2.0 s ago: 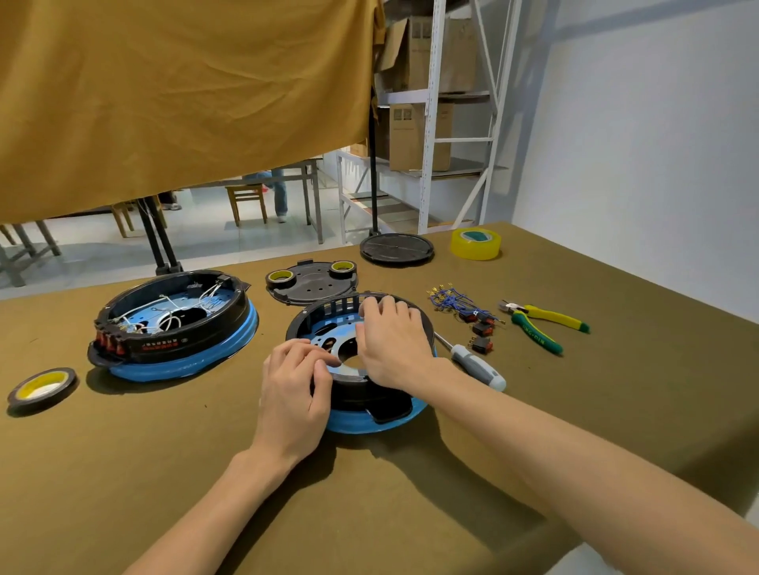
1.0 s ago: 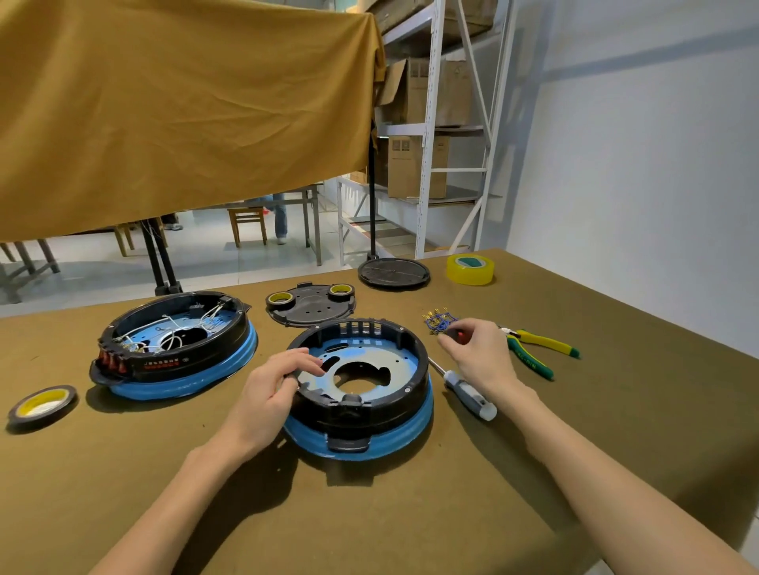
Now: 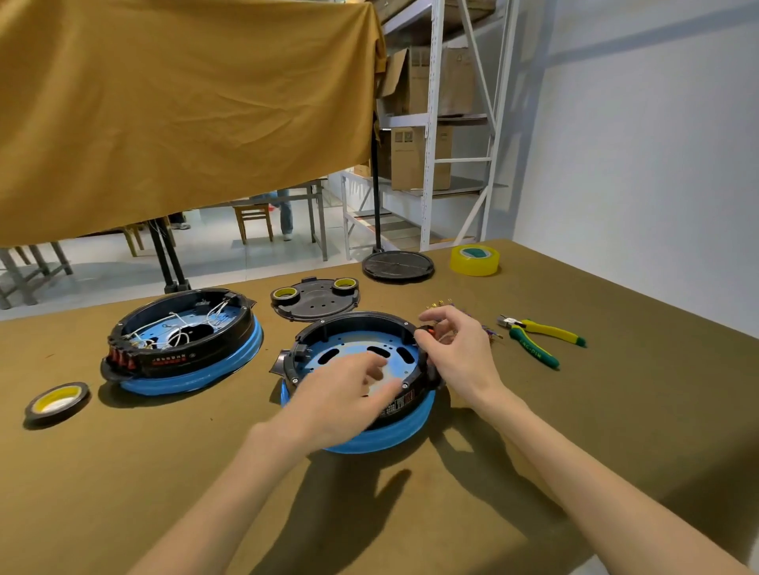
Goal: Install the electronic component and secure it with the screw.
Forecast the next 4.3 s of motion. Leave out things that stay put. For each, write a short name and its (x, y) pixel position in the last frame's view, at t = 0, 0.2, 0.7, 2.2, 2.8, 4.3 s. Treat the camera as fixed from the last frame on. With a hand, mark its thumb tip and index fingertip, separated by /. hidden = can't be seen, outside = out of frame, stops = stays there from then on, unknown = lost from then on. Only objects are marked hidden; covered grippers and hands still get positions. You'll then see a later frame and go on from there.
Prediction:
black and blue round housing without wires: (357, 379) (356, 378) (339, 372) (342, 369) (342, 369) (349, 374)
red and black rocker switch: (427, 332) (429, 345) (403, 373) (407, 356) (411, 364) (408, 380)
left hand: (398, 377)/(394, 357) (404, 397)/(409, 384) (399, 367)/(411, 361) (395, 362)/(411, 347) (402, 372)/(407, 360) (402, 377)/(402, 362)
right hand: (419, 329)/(420, 318) (418, 353)/(419, 333) (396, 386)/(389, 357) (408, 364)/(410, 346) (410, 366)/(411, 349) (403, 389)/(403, 369)

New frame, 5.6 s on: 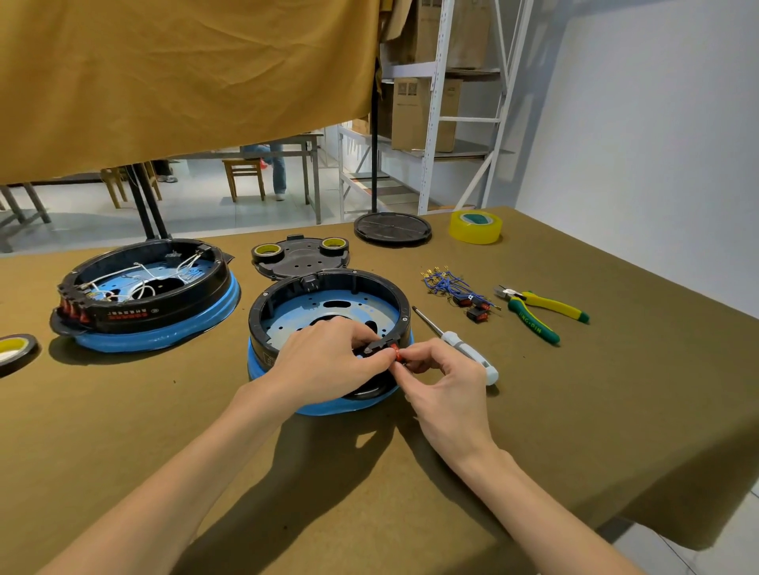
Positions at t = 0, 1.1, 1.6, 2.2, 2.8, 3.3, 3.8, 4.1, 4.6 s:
black and blue round housing without wires: (330, 339) (327, 339) (325, 339) (320, 340) stops
gray and white screwdriver: (464, 352) (464, 352) (464, 352) (464, 352) (457, 345) (466, 335) (468, 343) (460, 351) (468, 347)
left hand: (398, 345)/(383, 356) (396, 338)/(393, 329) (390, 334)/(392, 354) (388, 330)/(388, 355) (387, 329)/(393, 344) (398, 328)/(397, 335) (393, 327)/(391, 337) (392, 328)/(390, 334) (396, 330)/(387, 330)
right hand: (393, 364)/(393, 352) (387, 365)/(389, 357) (388, 363)/(390, 354) (392, 357)/(391, 350) (452, 342)/(478, 333) (464, 293)/(473, 312) (469, 308)/(478, 327) (460, 314)/(468, 332) (465, 313)/(471, 331)

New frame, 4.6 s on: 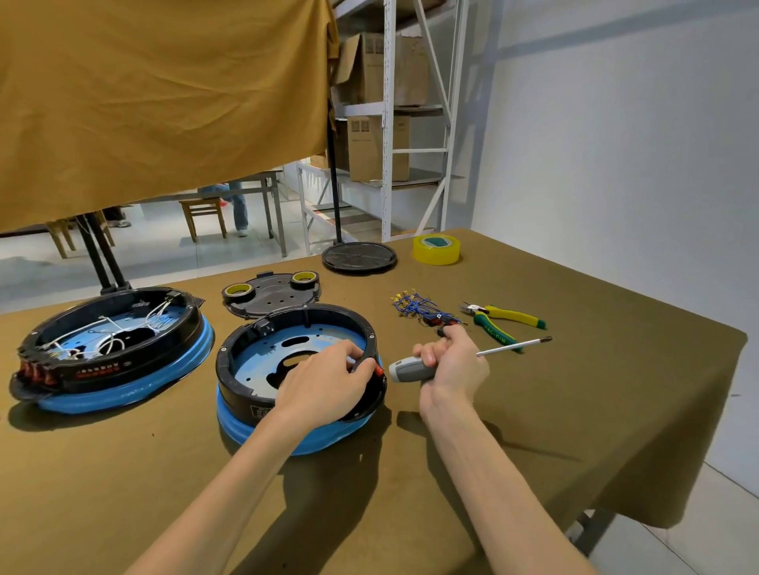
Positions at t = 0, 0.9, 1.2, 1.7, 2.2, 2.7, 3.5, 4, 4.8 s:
gray and white screwdriver: (441, 363) (419, 367) (420, 363) (421, 356) (409, 362) (431, 369) (455, 359) stops
red and black rocker switch: (378, 371) hidden hidden (362, 362) stops
red and black rocker switch: (450, 320) (450, 320) (450, 320) (450, 320) (450, 320) (450, 320) (448, 319) (447, 318) (377, 340)
left hand: (373, 354)/(365, 356) (370, 355)/(359, 351) (368, 353)/(357, 350) (341, 348)/(355, 346) (355, 350)/(357, 340) (364, 346)/(357, 338) (350, 375)/(357, 338) (354, 375)/(356, 335) (366, 332)/(378, 332)
right hand: (435, 331)/(442, 348) (418, 337)/(424, 349) (420, 332)/(425, 345) (419, 324)/(426, 340) (409, 328)/(410, 346) (425, 363)/(424, 353) (443, 321)/(448, 313) (449, 322)/(451, 316) (365, 354)/(362, 325)

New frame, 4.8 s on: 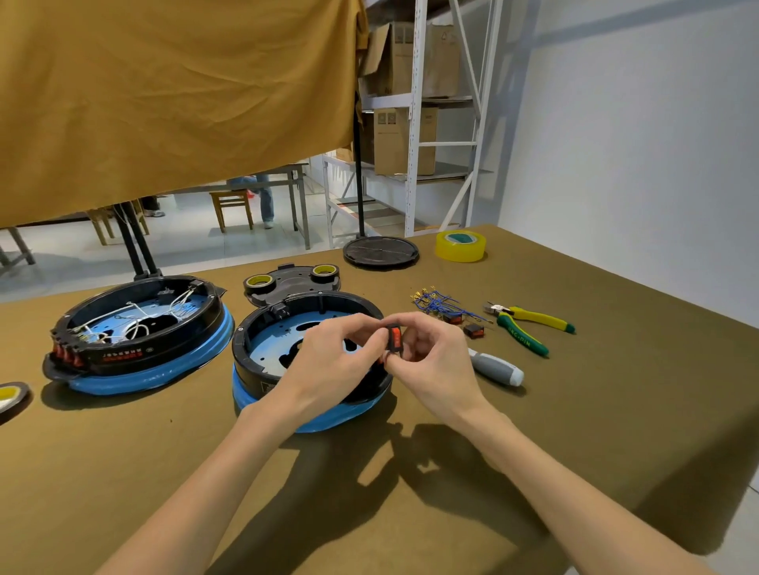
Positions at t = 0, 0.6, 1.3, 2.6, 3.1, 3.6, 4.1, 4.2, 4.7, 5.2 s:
gray and white screwdriver: (483, 362) (483, 362) (483, 362) (483, 362) (483, 362) (483, 362) (473, 361) (468, 364) (435, 334) (437, 327)
red and black rocker switch: (394, 339) (390, 339) (386, 347) (373, 364) (374, 369) (376, 369) (378, 367) (378, 363) (379, 358) (378, 357)
left hand: (382, 330)/(395, 331) (381, 324)/(388, 315) (390, 363)/(385, 338) (371, 351)/(376, 354) (371, 347)/(372, 358) (380, 343)/(370, 360) (377, 341)/(360, 369) (376, 341)/(348, 379) (371, 337)/(347, 367) (373, 339)/(343, 368)
right hand: (382, 352)/(379, 322) (383, 355)/(372, 314) (387, 350)/(383, 324) (376, 378)/(373, 352) (372, 375)/(375, 363) (373, 375)/(373, 363) (442, 353)/(461, 342) (452, 353)/(459, 350) (433, 287)/(426, 309) (452, 291)/(435, 314)

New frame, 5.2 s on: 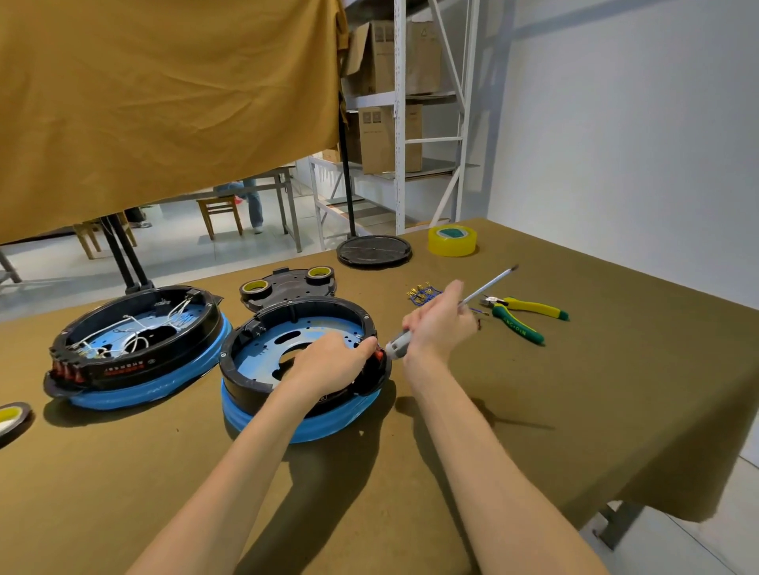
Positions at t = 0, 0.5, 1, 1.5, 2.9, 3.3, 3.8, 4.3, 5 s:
gray and white screwdriver: (434, 321) (440, 317) (441, 323) (427, 329) (395, 359) (393, 361) (390, 366) (396, 360) (438, 329)
left hand: (372, 337)/(344, 368) (371, 339)/(343, 371) (364, 335)/(346, 371) (350, 340)/(343, 363) (359, 335)/(360, 363) (359, 336)/(360, 364) (357, 336)/(347, 376) (374, 340)/(364, 364) (366, 336)/(360, 361)
right hand: (446, 285)/(431, 309) (449, 286)/(433, 307) (448, 291)/(429, 313) (440, 293)/(419, 318) (366, 363)/(365, 356) (367, 364)/(366, 358) (366, 365)/(366, 356) (366, 366)/(365, 358) (448, 293)/(438, 316)

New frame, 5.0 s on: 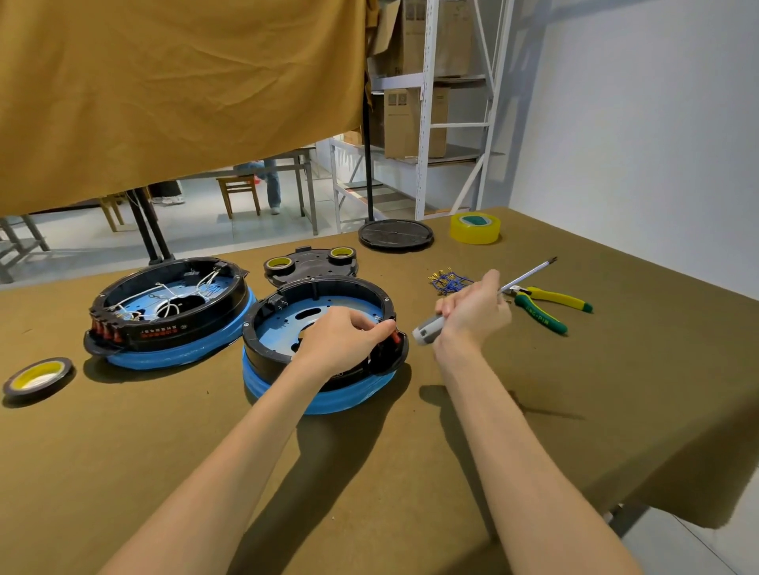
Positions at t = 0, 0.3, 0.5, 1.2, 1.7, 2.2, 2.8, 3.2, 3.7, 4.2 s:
black and blue round housing without wires: (323, 344) (320, 344) (319, 344) (318, 344) (318, 343) (317, 343) (329, 340) (336, 338) stops
gray and white screwdriver: (467, 309) (461, 305) (448, 305) (443, 311) (452, 320) (461, 360) (461, 360) (461, 360) (461, 360) hidden
red and black rocker switch: (493, 309) (493, 309) (493, 309) (493, 309) (493, 309) (493, 309) (493, 309) (493, 309) (455, 301) (405, 291)
left hand: (392, 314)/(385, 338) (389, 317)/(382, 339) (388, 318)/(379, 337) (373, 312)/(368, 328) (390, 324)/(372, 319) (387, 325)/(364, 311) (390, 332)/(367, 321) (398, 329)/(376, 322) (408, 326)/(384, 320) (382, 298)/(380, 305)
right hand: (477, 276)/(467, 298) (468, 274)/(457, 295) (459, 272)/(447, 297) (458, 278)/(444, 301) (444, 295)/(445, 304) (395, 323)/(382, 296) (393, 332)/(379, 323) (416, 311)/(403, 294) (488, 308)/(504, 308) (400, 307)/(406, 288)

